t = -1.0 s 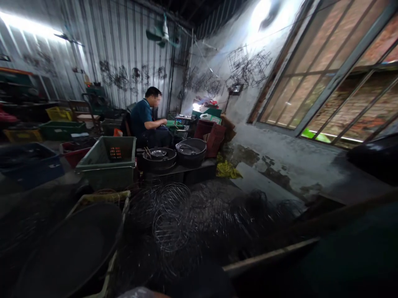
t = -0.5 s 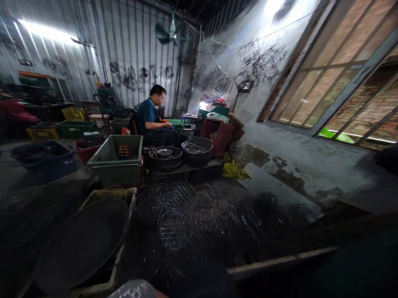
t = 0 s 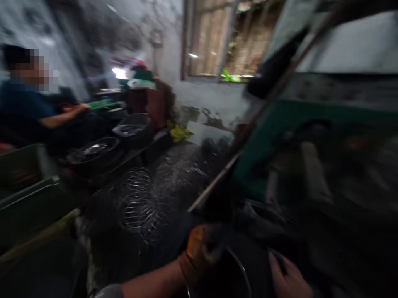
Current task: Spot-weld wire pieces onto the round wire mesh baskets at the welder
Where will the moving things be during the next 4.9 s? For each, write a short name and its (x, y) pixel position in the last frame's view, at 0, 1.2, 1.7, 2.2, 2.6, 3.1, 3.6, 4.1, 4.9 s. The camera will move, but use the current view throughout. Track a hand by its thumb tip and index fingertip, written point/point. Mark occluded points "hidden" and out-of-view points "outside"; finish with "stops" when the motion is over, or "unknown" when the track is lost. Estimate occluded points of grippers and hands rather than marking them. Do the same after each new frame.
round wire mesh basket: hidden (266, 223) (264, 220) (283, 229) (283, 231) (265, 220) (263, 217) (287, 229) (275, 228)
left hand: (224, 248)/(224, 232) (244, 215)/(246, 203) unknown
right hand: (269, 252)/(268, 252) (292, 231)/(283, 223) (290, 223)/(282, 216) (315, 243)/(310, 231) (307, 238)/(301, 232) (290, 223)/(282, 216) (289, 222)/(281, 216) (330, 245)/(324, 238) (305, 240)/(300, 233)

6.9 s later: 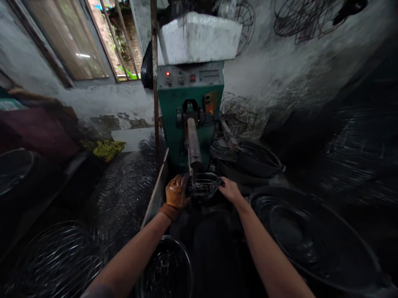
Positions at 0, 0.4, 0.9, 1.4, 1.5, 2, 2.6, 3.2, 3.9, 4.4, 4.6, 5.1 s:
round wire mesh basket: (204, 185) (205, 186) (205, 186) (206, 188) (206, 189) (204, 188) (190, 188) (188, 188) (195, 188) (198, 194) (194, 204) (190, 211)
left hand: (190, 194)/(188, 175) (190, 191)/(188, 177) (190, 190)/(189, 176) (192, 188)/(190, 177) (193, 188)/(190, 178) (191, 191)/(190, 179) (179, 192)/(175, 181) (182, 192)/(175, 181) (180, 196)/(173, 177) (184, 196)/(180, 183) (178, 209)/(175, 191) (179, 222)/(181, 207)
right hand: (219, 186)/(215, 181) (220, 187)/(219, 187) (222, 194)/(221, 194) (222, 196)/(223, 197) (223, 196)/(224, 198) (221, 193)/(218, 193) (205, 183)/(203, 186) (200, 182)/(199, 181) (223, 179)/(221, 178) (218, 192)/(216, 193) (212, 199)/(210, 202) (202, 207)/(203, 210)

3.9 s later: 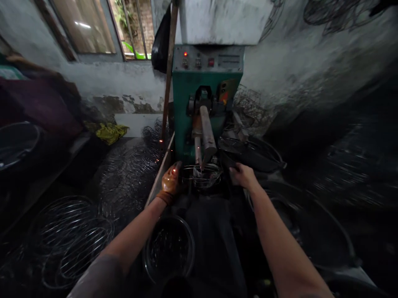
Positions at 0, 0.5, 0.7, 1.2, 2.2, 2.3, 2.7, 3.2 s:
round wire mesh basket: (201, 175) (203, 181) (200, 189) (196, 195) (200, 187) (201, 186) (203, 178) (203, 179)
left hand: (187, 181)/(181, 163) (191, 182)/(187, 170) (184, 193)/(181, 177) (185, 204)/(187, 191) (192, 192)/(189, 191) (192, 190)/(189, 190) (199, 177)/(197, 177) (198, 173)/(198, 170)
right hand: (229, 169)/(227, 169) (223, 180)/(221, 181) (218, 186)/(215, 189) (208, 192)/(208, 195) (215, 184)/(213, 184) (216, 184)/(214, 183) (204, 210)/(200, 209) (205, 208)/(203, 208)

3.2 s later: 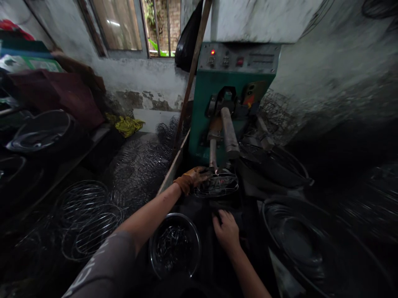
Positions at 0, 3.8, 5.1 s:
round wire mesh basket: (217, 184) (214, 183) (203, 187)
left hand: (213, 177)/(212, 174) (214, 172)/(209, 174) (181, 192)/(181, 174)
right hand: (215, 215)/(213, 213) (218, 215)/(217, 213) (236, 193)/(233, 190)

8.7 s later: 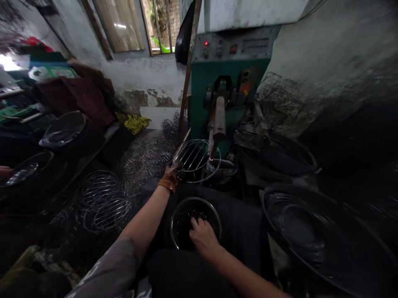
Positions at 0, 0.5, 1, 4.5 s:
small bent wire piece: hidden hidden (188, 203) (205, 187)
right hand: (194, 233)/(192, 235) (186, 239)/(181, 234) (184, 206)/(184, 206) (201, 190)/(202, 191)

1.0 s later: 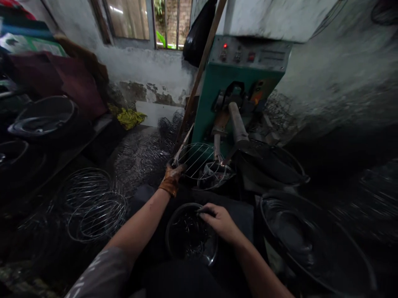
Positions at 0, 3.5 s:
small bent wire piece: (203, 211) (220, 195)
right hand: (200, 215)/(198, 214) (217, 198)/(215, 199)

